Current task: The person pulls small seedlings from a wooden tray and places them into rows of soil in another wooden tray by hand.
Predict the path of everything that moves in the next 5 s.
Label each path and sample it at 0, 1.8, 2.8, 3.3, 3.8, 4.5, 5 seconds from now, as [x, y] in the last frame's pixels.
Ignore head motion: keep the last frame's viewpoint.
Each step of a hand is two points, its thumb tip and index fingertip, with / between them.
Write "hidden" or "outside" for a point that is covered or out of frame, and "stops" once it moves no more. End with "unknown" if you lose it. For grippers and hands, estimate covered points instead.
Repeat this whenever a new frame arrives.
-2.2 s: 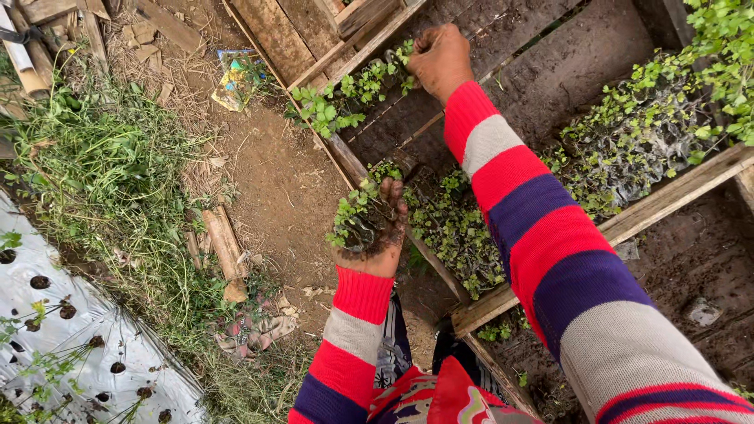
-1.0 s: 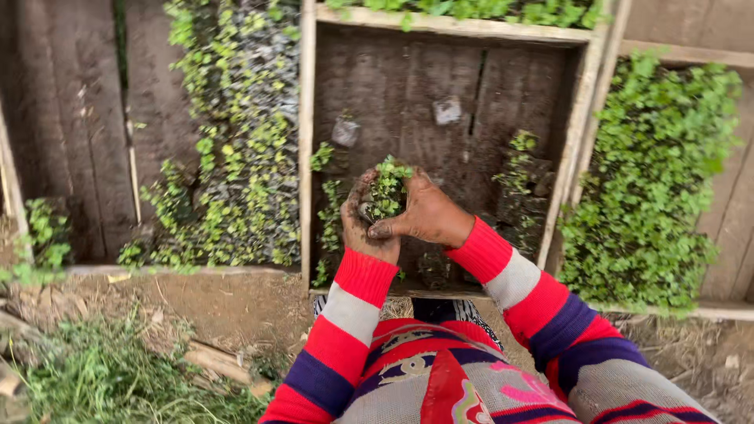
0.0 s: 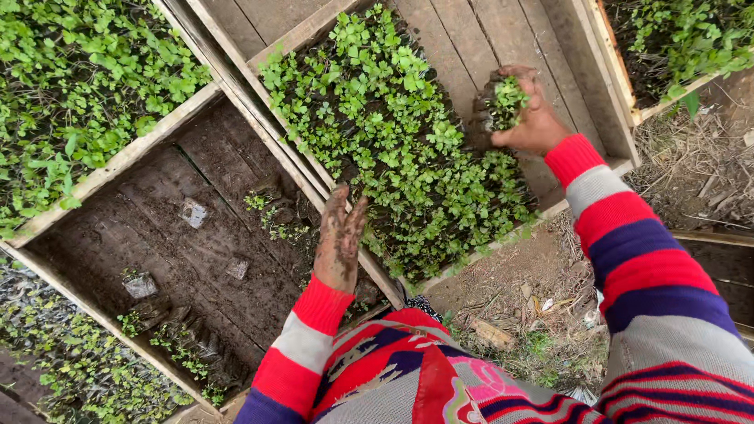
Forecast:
bunch of leafy seedlings in soil plugs: outside outside outside outside outside [151, 358] [228, 281]
left hand: [337, 220]/[341, 193] [229, 352]/[225, 338] outside outside outside [162, 334]/[178, 298] [229, 260]/[246, 225]
right hand: [491, 144]/[496, 80] [185, 159]/[169, 151] outside outside outside [146, 357]/[151, 326] [226, 334]/[251, 247]

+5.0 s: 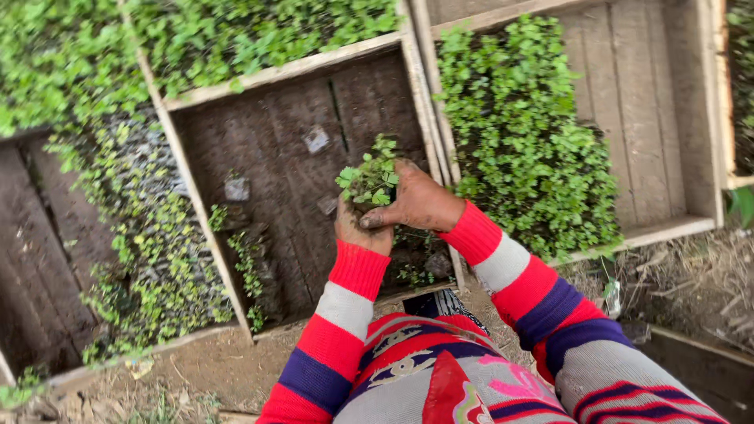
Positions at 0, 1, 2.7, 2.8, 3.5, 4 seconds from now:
bunch of leafy seedlings in soil plugs: [371, 183] [596, 85] hidden hidden hidden hidden
broad-leaved seedling clump: [21, 386] [21, 386] [21, 386] [21, 386] [39, 388] [49, 375]
left hand: [356, 177]/[375, 156] [384, 208]/[387, 200] [304, 285]/[306, 278] [282, 305]/[286, 292] outside [116, 419]/[131, 393]
right hand: [345, 233]/[374, 175] [577, 121]/[572, 71] unknown

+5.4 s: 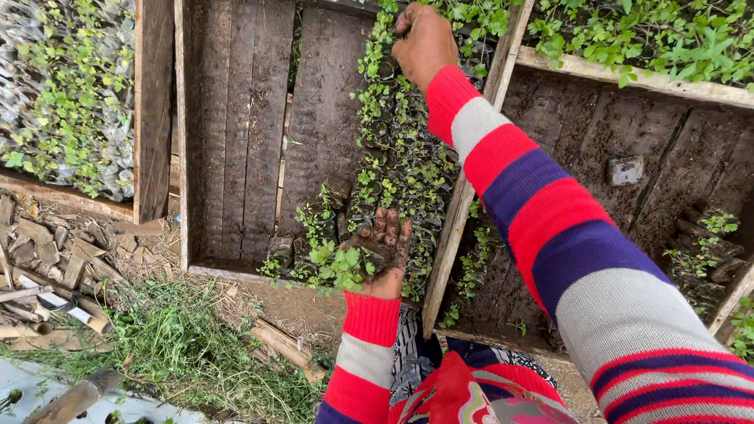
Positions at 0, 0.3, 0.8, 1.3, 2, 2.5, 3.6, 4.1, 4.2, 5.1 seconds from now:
broad-leaved seedling clump: [350, 261] [351, 262] [355, 266] [342, 272] [335, 269] [336, 248] [315, 265] [340, 274] [353, 275] [403, 312]
single dark soil plug: hidden hidden hidden hidden [401, 63] [417, 85] hidden hidden hidden hidden
left hand: [348, 248]/[362, 242] [348, 247]/[365, 235] [353, 249]/[367, 233] [347, 256]/[358, 242] [338, 255]/[354, 234] [339, 228]/[358, 192] [322, 249]/[328, 233] [330, 256]/[351, 226] [338, 264]/[357, 236] [374, 290]/[389, 275]
right hand: [402, 51]/[397, 35] [403, 42]/[409, 12] [405, 37]/[410, 30] [399, 58]/[406, 63] [402, 70]/[404, 74] [437, 87]/[441, 94] [390, 72]/[401, 81] [400, 174]/[399, 179] [402, 233]/[399, 236] [397, 348]/[397, 310]

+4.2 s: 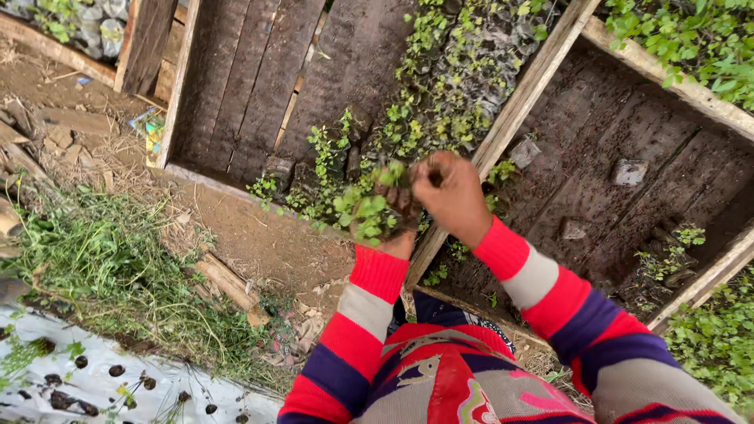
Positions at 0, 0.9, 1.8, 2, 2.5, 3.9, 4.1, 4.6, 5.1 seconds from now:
broad-leaved seedling clump: [370, 212] [398, 244] outside outside outside hidden hidden hidden hidden
left hand: [345, 202]/[370, 177] [370, 238]/[387, 227] [534, 271]/[544, 270] [555, 280]/[562, 278] [559, 281]/[567, 278] [454, 339]/[458, 335] [434, 346]/[442, 335] [417, 326]/[426, 313] [401, 303]/[409, 297]
right hand: [427, 182]/[423, 183] [396, 295]/[401, 258] outside outside outside unknown

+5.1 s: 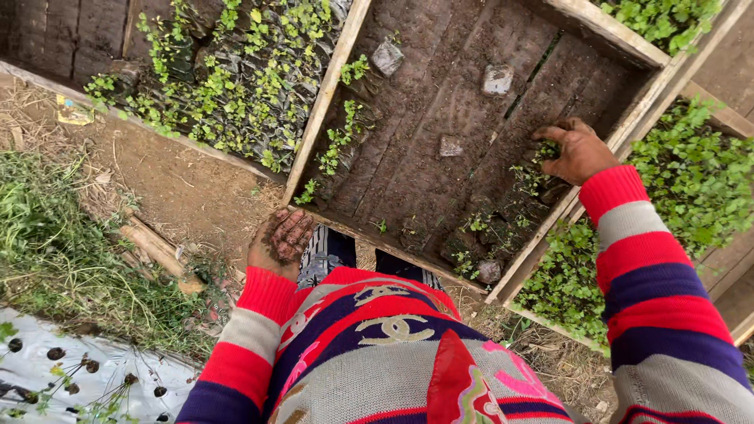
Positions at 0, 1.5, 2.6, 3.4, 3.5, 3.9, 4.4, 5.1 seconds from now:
small seedling clump with dark plugs: [547, 151] [409, 20] hidden hidden hidden hidden hidden hidden
handful of tiny sprouts in muddy plugs: hidden hidden hidden hidden [527, 178] [524, 168] [442, 225] [470, 211]
left hand: [275, 223]/[287, 218] [357, 93]/[352, 91] [319, 142]/[318, 122] [348, 180]/[350, 166] [370, 192]/[373, 181] [455, 206]/[462, 200] [439, 205]/[448, 210] [456, 195]/[474, 183]
right hand: [540, 172]/[533, 139] [403, 49]/[404, 21] [361, 140]/[372, 117] [522, 149]/[520, 143] [552, 160]/[548, 154] [539, 172]/[532, 176] [525, 190]/[519, 188] [504, 203]/[513, 213]

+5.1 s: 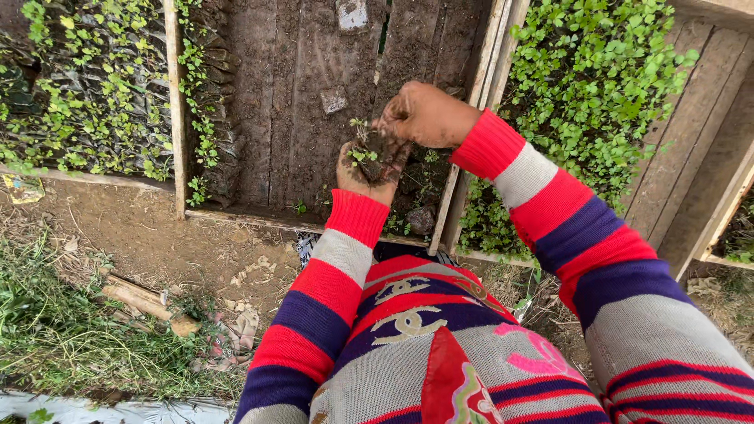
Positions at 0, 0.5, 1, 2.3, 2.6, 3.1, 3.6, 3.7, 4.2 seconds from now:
handful of tiny sprouts in muddy plugs: [369, 158] [358, 186] [356, 169] [321, 180] [311, 208] [314, 224] [318, 225] [326, 221] [320, 179]
left hand: [357, 147]/[373, 129] [351, 173]/[364, 175] [359, 153]/[381, 140] [316, 169]/[329, 164] [307, 196]/[315, 189] [309, 215]/[321, 201] [312, 214]/[326, 194] [319, 206]/[335, 182] [310, 186]/[313, 159]
right hand: [391, 136]/[399, 142] [431, 120]/[435, 122] [397, 142]/[397, 150] [424, 109]/[422, 111] [393, 152]/[384, 147] [399, 157]/[393, 155] [389, 188]/[391, 161] [381, 183]/[384, 154] [306, 207]/[324, 163]

